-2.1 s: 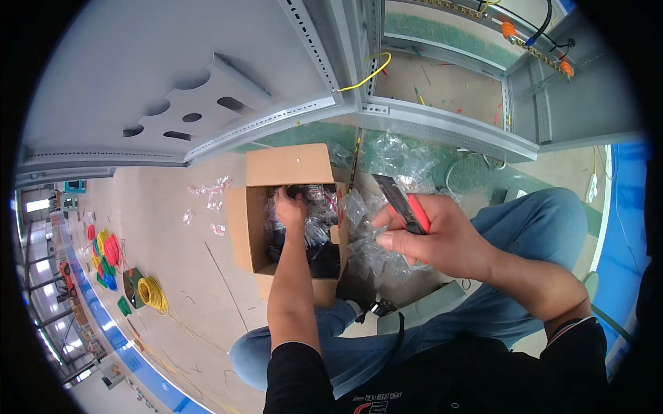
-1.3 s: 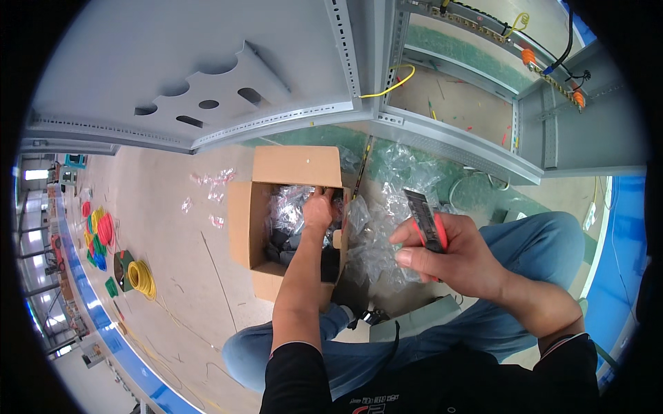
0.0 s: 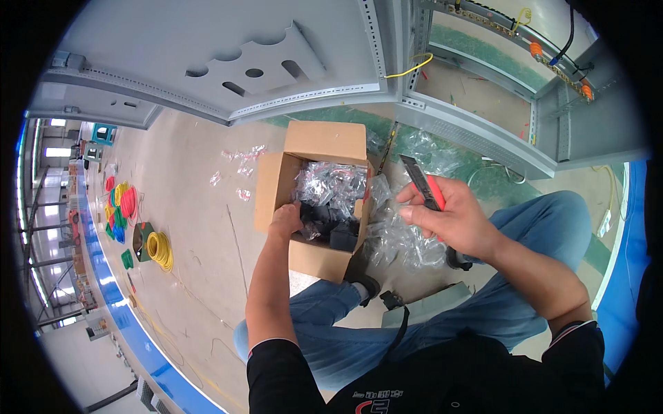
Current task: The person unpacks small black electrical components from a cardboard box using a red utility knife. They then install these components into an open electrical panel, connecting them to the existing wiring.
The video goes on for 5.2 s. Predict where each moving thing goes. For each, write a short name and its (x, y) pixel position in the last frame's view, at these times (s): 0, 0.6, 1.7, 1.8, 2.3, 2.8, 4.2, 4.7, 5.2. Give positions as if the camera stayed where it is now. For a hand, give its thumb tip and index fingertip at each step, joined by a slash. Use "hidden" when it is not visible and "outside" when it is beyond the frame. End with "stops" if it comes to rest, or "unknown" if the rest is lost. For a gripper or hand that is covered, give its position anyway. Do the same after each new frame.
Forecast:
red utility knife: (427, 189) (426, 190) (429, 190) (427, 189) (427, 193) (425, 193) (427, 201) (438, 219) (447, 184)
small black plastic component: hidden hidden hidden hidden hidden (305, 178) (387, 198) (326, 174) (402, 223)
clear plastic bag: hidden hidden hidden hidden hidden (307, 182) (383, 192) (319, 176) (400, 215)
left hand: (297, 221)/(294, 210) (303, 229)/(301, 218) (318, 195)/(312, 186) (310, 194)/(308, 189) (315, 188)/(317, 175) (300, 175)/(298, 176) (376, 199)/(382, 204) (319, 190)/(328, 191) (393, 224)/(398, 217)
right hand: (405, 214)/(402, 203) (405, 212)/(401, 201) (405, 215)/(403, 202) (405, 212)/(402, 200) (405, 216)/(404, 203) (404, 219)/(401, 207) (423, 217)/(425, 198) (433, 229)/(443, 216) (425, 209)/(431, 206)

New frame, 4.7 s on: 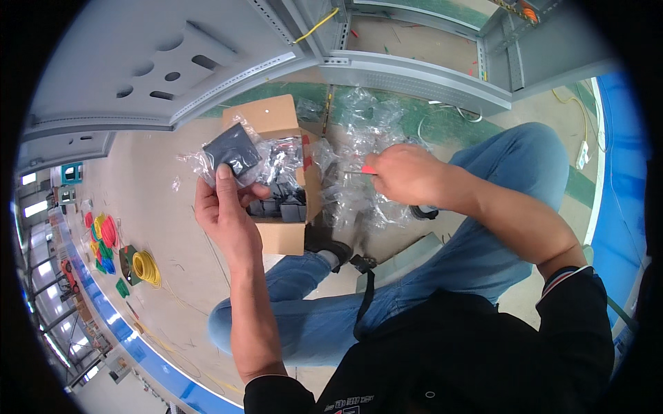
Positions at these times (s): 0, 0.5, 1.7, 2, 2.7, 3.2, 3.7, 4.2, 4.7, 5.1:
red utility knife: (371, 170) (349, 127) (350, 151) (349, 148) (339, 162) (344, 131) (351, 156) (345, 189) (342, 186) (333, 162)
small black plastic component: (232, 151) (311, 180) (324, 204) (327, 195) (324, 190) (326, 170) (246, 196) hidden hidden hidden
clear plastic bag: (226, 154) (306, 172) (331, 177) (333, 178) (338, 183) (346, 177) hidden hidden hidden hidden
left hand: (227, 167)/(239, 166) (302, 183)/(309, 175) (341, 206)/(335, 182) (326, 194)/(313, 159) (324, 190)/(314, 168) (323, 182)/(323, 178) (238, 198)/(236, 193) (275, 166)/(273, 167) (278, 160)/(271, 165) (254, 142)/(260, 139)
right hand: (366, 181)/(377, 166) (327, 158)/(339, 155) (338, 164)/(342, 153) (345, 162)/(352, 153) (330, 176)/(337, 160) (344, 142)/(347, 135) (361, 163)/(361, 155) (352, 202)/(353, 184) (349, 196)/(352, 180) (334, 179)/(342, 159)

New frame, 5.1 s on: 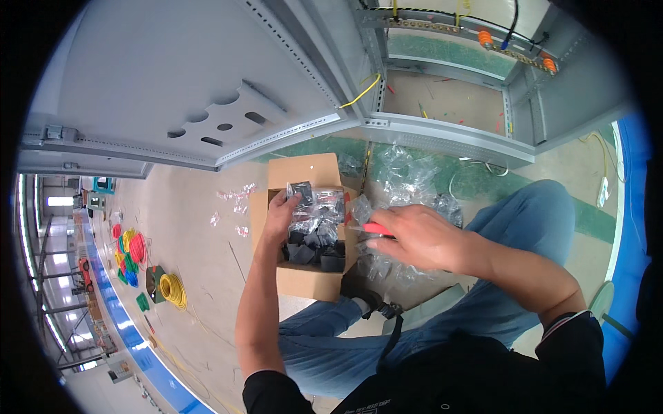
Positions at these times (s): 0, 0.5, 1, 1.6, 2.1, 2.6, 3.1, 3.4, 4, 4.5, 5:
red utility knife: (376, 229) (394, 196) (401, 184) (404, 183) (401, 190) (381, 222) (391, 228) (381, 199) (386, 212) (387, 203) (386, 201)
small black plastic component: (300, 194) (389, 228) (395, 215) (397, 214) (395, 221) (351, 223) (311, 225) (350, 239) (367, 241) (356, 248) (329, 232)
clear plastic bag: (301, 203) (382, 241) (384, 232) (383, 226) (387, 233) (351, 230) (315, 230) (350, 248) (367, 254) (378, 238) (374, 238)
left hand: (299, 196)/(304, 193) (352, 228)/(378, 227) (327, 231)/(379, 228) (363, 242)/(367, 224) (360, 232)/(352, 207) (336, 225)/(341, 221) (301, 229)/(303, 219) (335, 243)/(336, 227) (355, 243)/(353, 221) (358, 252)/(354, 234) (313, 238)/(319, 226)
right hand: (377, 244)/(383, 226) (385, 219)/(393, 204) (390, 206)/(399, 191) (396, 203)/(403, 189) (393, 213)/(399, 197) (381, 238)/(386, 216) (399, 238)/(405, 223) (362, 228)/(373, 219) (373, 234)/(374, 230) (380, 219)/(382, 214) (389, 214)/(394, 206)

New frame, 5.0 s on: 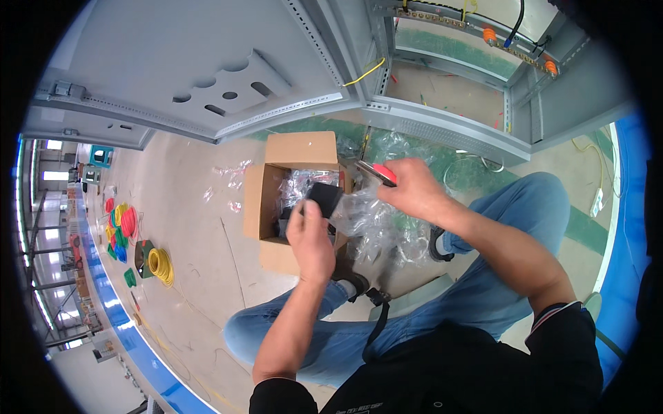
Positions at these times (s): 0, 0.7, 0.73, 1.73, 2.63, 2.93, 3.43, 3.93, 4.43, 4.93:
red utility knife: (382, 175) (384, 230) (384, 235) (378, 211) (373, 216) (366, 213) (398, 191) (372, 187) (369, 201) (367, 209)
small black plastic component: (323, 199) (300, 213) (300, 213) hidden hidden hidden hidden hidden hidden hidden
small black plastic component: hidden hidden hidden (305, 173) (335, 216) (336, 215) (322, 224) (343, 230) (348, 223) (356, 237)
clear plastic bag: hidden hidden hidden (306, 179) (334, 212) (335, 216) (324, 220) (344, 225) (354, 219) (362, 229)
left hand: (307, 202)/(314, 192) (301, 216)/(298, 210) (304, 212)/(301, 206) (292, 173)/(291, 175) (340, 224)/(342, 219) (339, 230)/(341, 233) (315, 234)/(320, 231) (347, 239)/(349, 224) (340, 221)/(341, 201) (368, 242)/(366, 228)
right hand: (385, 187)/(390, 181) (400, 233)/(394, 225) (400, 237)/(393, 229) (374, 226)/(377, 206) (363, 233)/(356, 211) (367, 222)/(377, 209) (391, 199)/(398, 189) (356, 207)/(361, 204) (361, 225)/(360, 215) (365, 222)/(358, 210)

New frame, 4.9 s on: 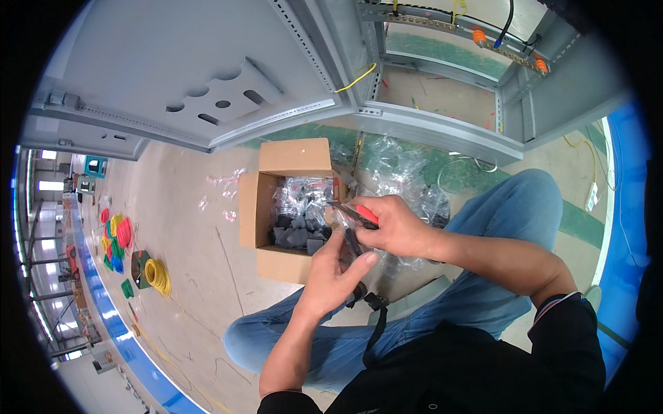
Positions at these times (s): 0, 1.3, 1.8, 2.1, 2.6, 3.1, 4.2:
red utility knife: (363, 215) (372, 241) (367, 242) (367, 242) (369, 218) (367, 207) (384, 179)
small black plastic component: hidden hidden hidden hidden (287, 183) (282, 183) (348, 192)
clear plastic bag: hidden hidden hidden hidden (292, 185) (285, 188) (351, 204)
left hand: (365, 248)/(361, 234) (298, 204)/(297, 204) (318, 197)/(308, 185) (305, 192)/(304, 187) (288, 188)/(288, 182) (283, 189)/(280, 184) (323, 207)/(329, 188)
right hand: (360, 228)/(353, 217) (382, 248)/(379, 236) (375, 248)/(375, 237) (377, 248)/(377, 235) (371, 231)/(373, 217) (366, 221)/(370, 205) (357, 196)/(351, 182)

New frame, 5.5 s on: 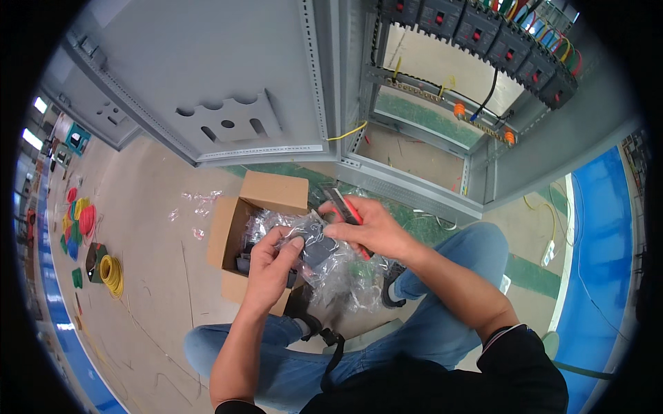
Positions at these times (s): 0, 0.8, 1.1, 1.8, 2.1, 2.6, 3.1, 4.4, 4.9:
red utility knife: (348, 213) (348, 223) (342, 232) (342, 232) (357, 214) (346, 248) (346, 253) (345, 229) (353, 215)
small black plastic component: (317, 247) (326, 248) (318, 255) (321, 254) (326, 243) (251, 246) hidden hidden hidden
clear plastic bag: (319, 252) (331, 257) (331, 261) (335, 254) (341, 243) hidden hidden hidden hidden
small black plastic component: hidden hidden hidden hidden hidden hidden hidden (267, 212) (322, 230)
clear plastic bag: hidden hidden hidden hidden hidden hidden hidden (272, 217) (317, 232)
left hand: (299, 242)/(303, 236) (318, 243)/(315, 225) (324, 250)/(318, 225) (323, 255)/(316, 247) (322, 256)/(318, 247) (244, 244)/(244, 236) (262, 262)/(261, 260) (265, 220)/(266, 212) (303, 238)/(306, 224)
right hand: (329, 230)/(328, 219) (330, 239)/(335, 238) (327, 246)/(336, 242) (330, 240)/(337, 230) (340, 224)/(346, 226) (351, 260)/(353, 249) (344, 263)/(347, 249) (331, 245)/(342, 234) (330, 228)/(328, 220)

